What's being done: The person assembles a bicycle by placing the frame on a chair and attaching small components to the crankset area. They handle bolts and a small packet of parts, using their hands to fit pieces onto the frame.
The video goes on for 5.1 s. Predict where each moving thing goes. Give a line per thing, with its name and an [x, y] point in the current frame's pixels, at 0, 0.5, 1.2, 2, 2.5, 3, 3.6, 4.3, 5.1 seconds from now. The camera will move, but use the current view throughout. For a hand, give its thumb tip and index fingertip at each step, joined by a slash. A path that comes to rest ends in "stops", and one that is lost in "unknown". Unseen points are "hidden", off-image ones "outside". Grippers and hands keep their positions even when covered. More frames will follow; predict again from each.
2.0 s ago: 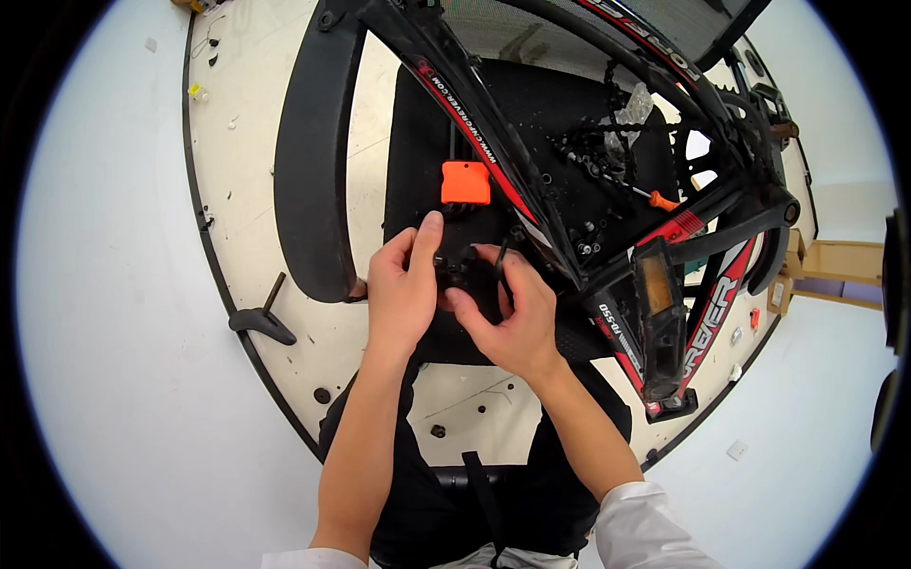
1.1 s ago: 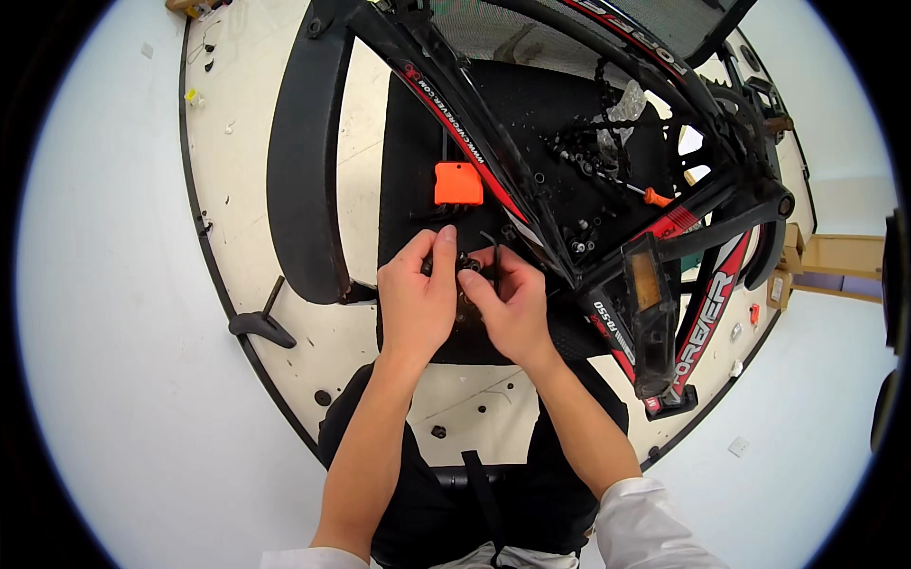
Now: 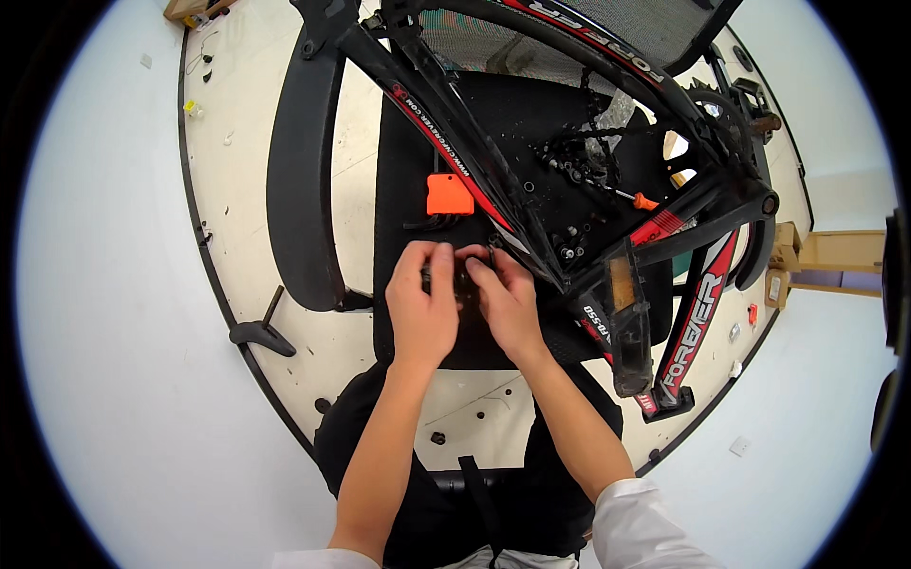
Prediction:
black disc brake caliper: [460, 277] [454, 268] [446, 286] [445, 280] [449, 277] [449, 278] [446, 271] [445, 296] [424, 284]
black L-shaped hex key: [492, 260] [492, 280] [489, 271] [494, 272] [500, 271] [497, 264] [487, 260] [468, 270] [486, 273]
left hand: [442, 247]/[447, 261] [426, 223]/[439, 253] [439, 249]/[434, 275] [425, 233]/[431, 269] [433, 252]/[436, 266] [422, 233]/[440, 256] [429, 235]/[446, 255] [432, 246]/[430, 255] [403, 232]/[417, 245]
right hand: [473, 264]/[464, 264] [467, 286]/[475, 262] [462, 287]/[456, 259] [467, 278]/[467, 271] [470, 274]/[472, 269] [473, 271]/[469, 266] [473, 267]/[461, 261] [453, 281]/[442, 277] [453, 288]/[456, 258]

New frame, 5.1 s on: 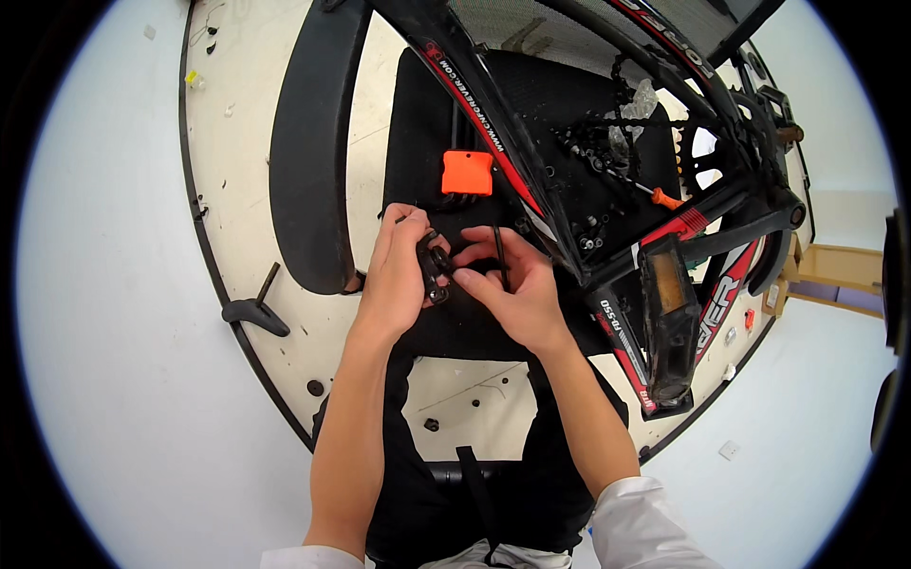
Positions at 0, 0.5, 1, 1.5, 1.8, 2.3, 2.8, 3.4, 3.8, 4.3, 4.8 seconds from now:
black disc brake caliper: [434, 267] [442, 264] [453, 269] [454, 266] [459, 259] [434, 251] [441, 256] [442, 255] [440, 255] [438, 258] [430, 250]
black L-shaped hex key: [501, 259] [498, 260] [511, 251] [518, 251] [519, 254] [499, 264] [507, 249] [499, 249] [516, 250] [497, 263] [553, 307]
left hand: [415, 210]/[428, 225] [423, 215]/[434, 227] [435, 225]/[444, 246] [455, 220]/[455, 240] [457, 225]/[454, 243] [412, 193]/[427, 218] [419, 196]/[435, 223] [426, 195]/[438, 226] [425, 194]/[438, 227] [426, 192]/[438, 223] [426, 200]/[426, 212]
right hand: [465, 272]/[469, 241] [471, 276]/[464, 257] [479, 266]/[474, 249] [480, 265]/[477, 250] [479, 268]/[478, 255] [462, 287]/[471, 276] [474, 260]/[480, 254] [476, 261]/[475, 253] [473, 252]/[480, 249] [481, 260]/[479, 292] [528, 292]/[503, 289]

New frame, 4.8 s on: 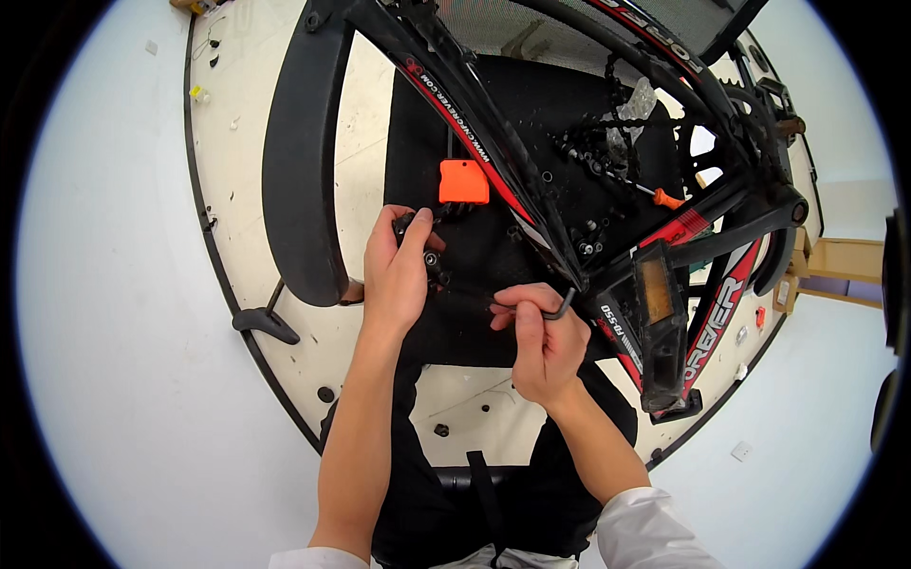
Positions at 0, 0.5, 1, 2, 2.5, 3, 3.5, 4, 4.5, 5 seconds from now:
black disc brake caliper: [430, 259] [438, 256] [441, 259] [444, 257] [453, 241] hidden hidden hidden hidden hidden
black L-shaped hex key: [551, 313] [523, 310] [527, 301] [524, 304] [507, 350] [639, 270] [644, 256] [648, 243] [644, 238] [661, 288]
black disc brake caliper with silver bolts: [589, 236] [589, 236] [589, 236] [589, 236] [589, 236] [608, 244] [626, 251] [642, 258] [643, 253] [658, 291]
left hand: [424, 209]/[425, 221] [437, 213]/[436, 226] [456, 238]/[446, 252] [450, 234]/[443, 252] [476, 240]/[455, 236] [517, 257]/[506, 235] [506, 265]/[496, 246] [513, 260]/[504, 245] [501, 269]/[493, 257] [493, 281]/[486, 271]
right hand: [525, 299]/[501, 296] [501, 295]/[488, 288] [505, 288]/[494, 287] [497, 295]/[489, 296] [498, 360]/[503, 363] [627, 276]/[628, 288] [585, 275]/[586, 238] [617, 270]/[642, 260] [620, 266]/[640, 243] [638, 306]/[657, 286]

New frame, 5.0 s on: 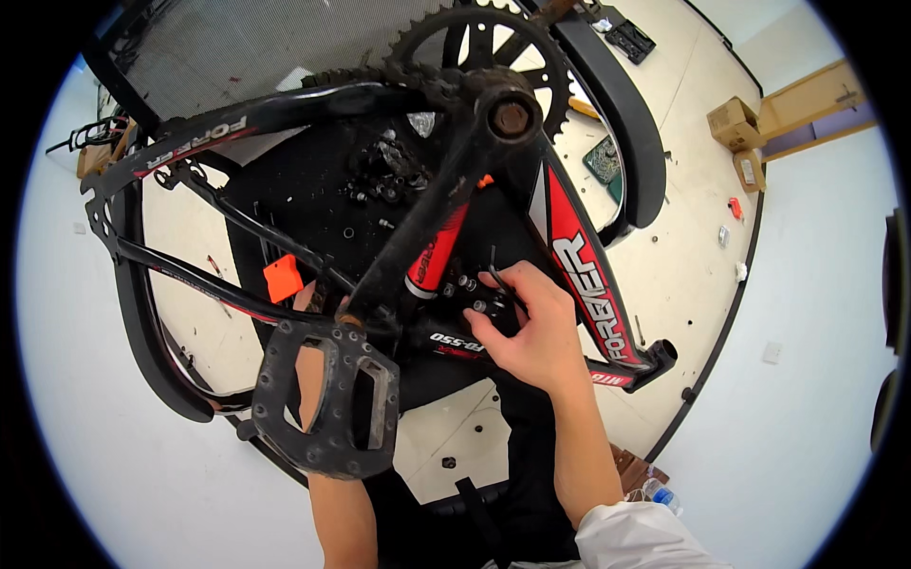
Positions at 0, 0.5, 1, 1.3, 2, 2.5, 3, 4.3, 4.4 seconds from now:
black L-shaped hex key: [503, 282] [554, 291] [537, 298] [534, 298] [519, 302] [514, 305] [507, 306] hidden hidden
black disc brake caliper with silver bolts: [477, 296] [512, 324] [509, 353] [483, 327] [484, 325] [484, 322] [481, 327] [460, 357] [460, 356]
left hand: [337, 349]/[335, 340] [358, 368]/[359, 367] [493, 335]/[522, 321] [480, 311]/[489, 293] [477, 300]/[481, 303] [496, 313]/[489, 269] [472, 300]/[494, 279] [437, 303]/[482, 327] [437, 303]/[482, 327]
right hand: [479, 314]/[495, 282] [521, 348]/[524, 313] [526, 359]/[514, 323] [550, 306]/[545, 332] [527, 311]/[528, 329] [514, 311]/[519, 328] [508, 315]/[508, 332] [480, 337]/[479, 363] [478, 337]/[479, 361]

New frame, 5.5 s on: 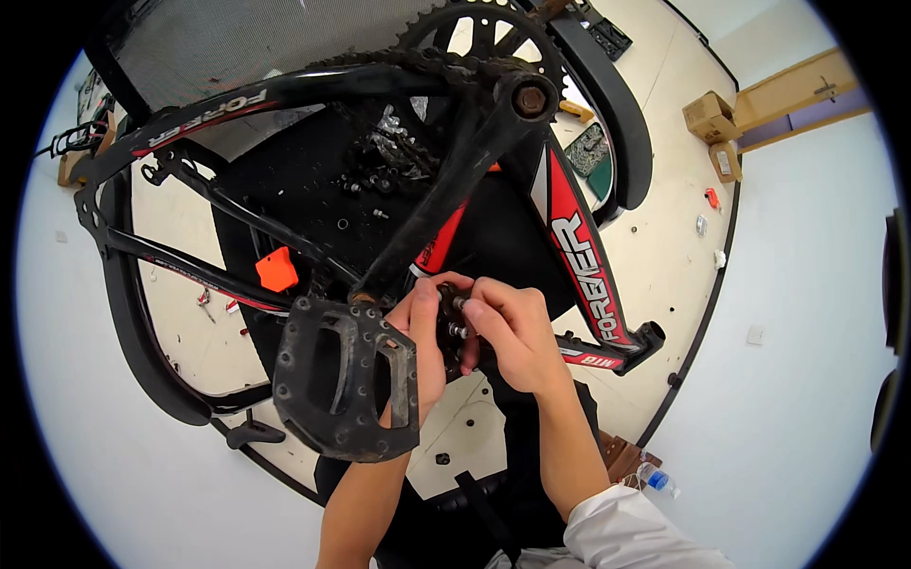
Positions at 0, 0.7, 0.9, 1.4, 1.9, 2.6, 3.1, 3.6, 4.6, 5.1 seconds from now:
black L-shaped hex key: [461, 303] [499, 317] [514, 308] [513, 318] [574, 277] [537, 345] [478, 325] [460, 319] [456, 316] [453, 310]
black disc brake caliper with silver bolts: [451, 323] [449, 328] [464, 334] [484, 335] [500, 342] [463, 342] [446, 331] [432, 329] [444, 330] [441, 325]
left hand: [419, 277]/[467, 287] [444, 280]/[466, 291] [443, 283]/[468, 295] [476, 293]/[494, 308] [530, 347]/[527, 354] [469, 297]/[483, 317] [408, 280]/[462, 308] [387, 290]/[442, 304] [403, 299]/[454, 305] [401, 287]/[455, 299]
right hand: [471, 303]/[474, 326] [531, 318]/[541, 308] [585, 277]/[561, 314] [596, 262]/[589, 323] [552, 258]/[545, 295] [543, 382]/[521, 363] [486, 332]/[492, 342] [468, 326]/[458, 347] [460, 316]/[476, 339] [458, 310]/[475, 336]

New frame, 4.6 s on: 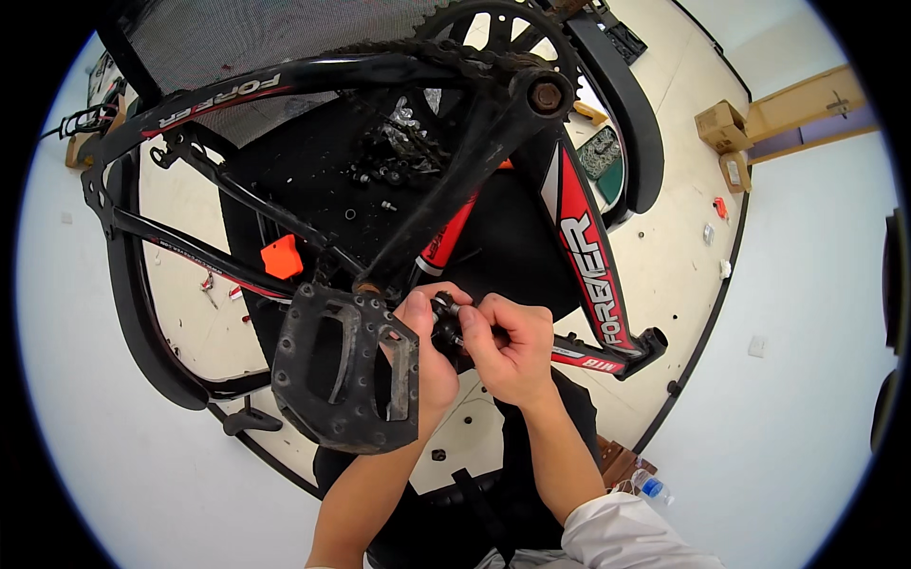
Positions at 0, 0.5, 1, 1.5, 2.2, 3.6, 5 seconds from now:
black disc brake caliper with silver bolts: [447, 324] [445, 319] [431, 302] [409, 300] [450, 320] [467, 309] [493, 246]
left hand: [408, 291]/[459, 300] [406, 279]/[460, 294] [400, 270]/[439, 285] [380, 270]/[420, 288] [428, 279]/[465, 306] [437, 262]/[480, 297] [505, 251]/[473, 220]
right hand: [464, 311]/[479, 336] [462, 305]/[478, 332] [455, 302]/[467, 317] [433, 308]/[444, 319] [461, 314]/[467, 338] [490, 300]/[486, 324] [514, 277]/[522, 257]

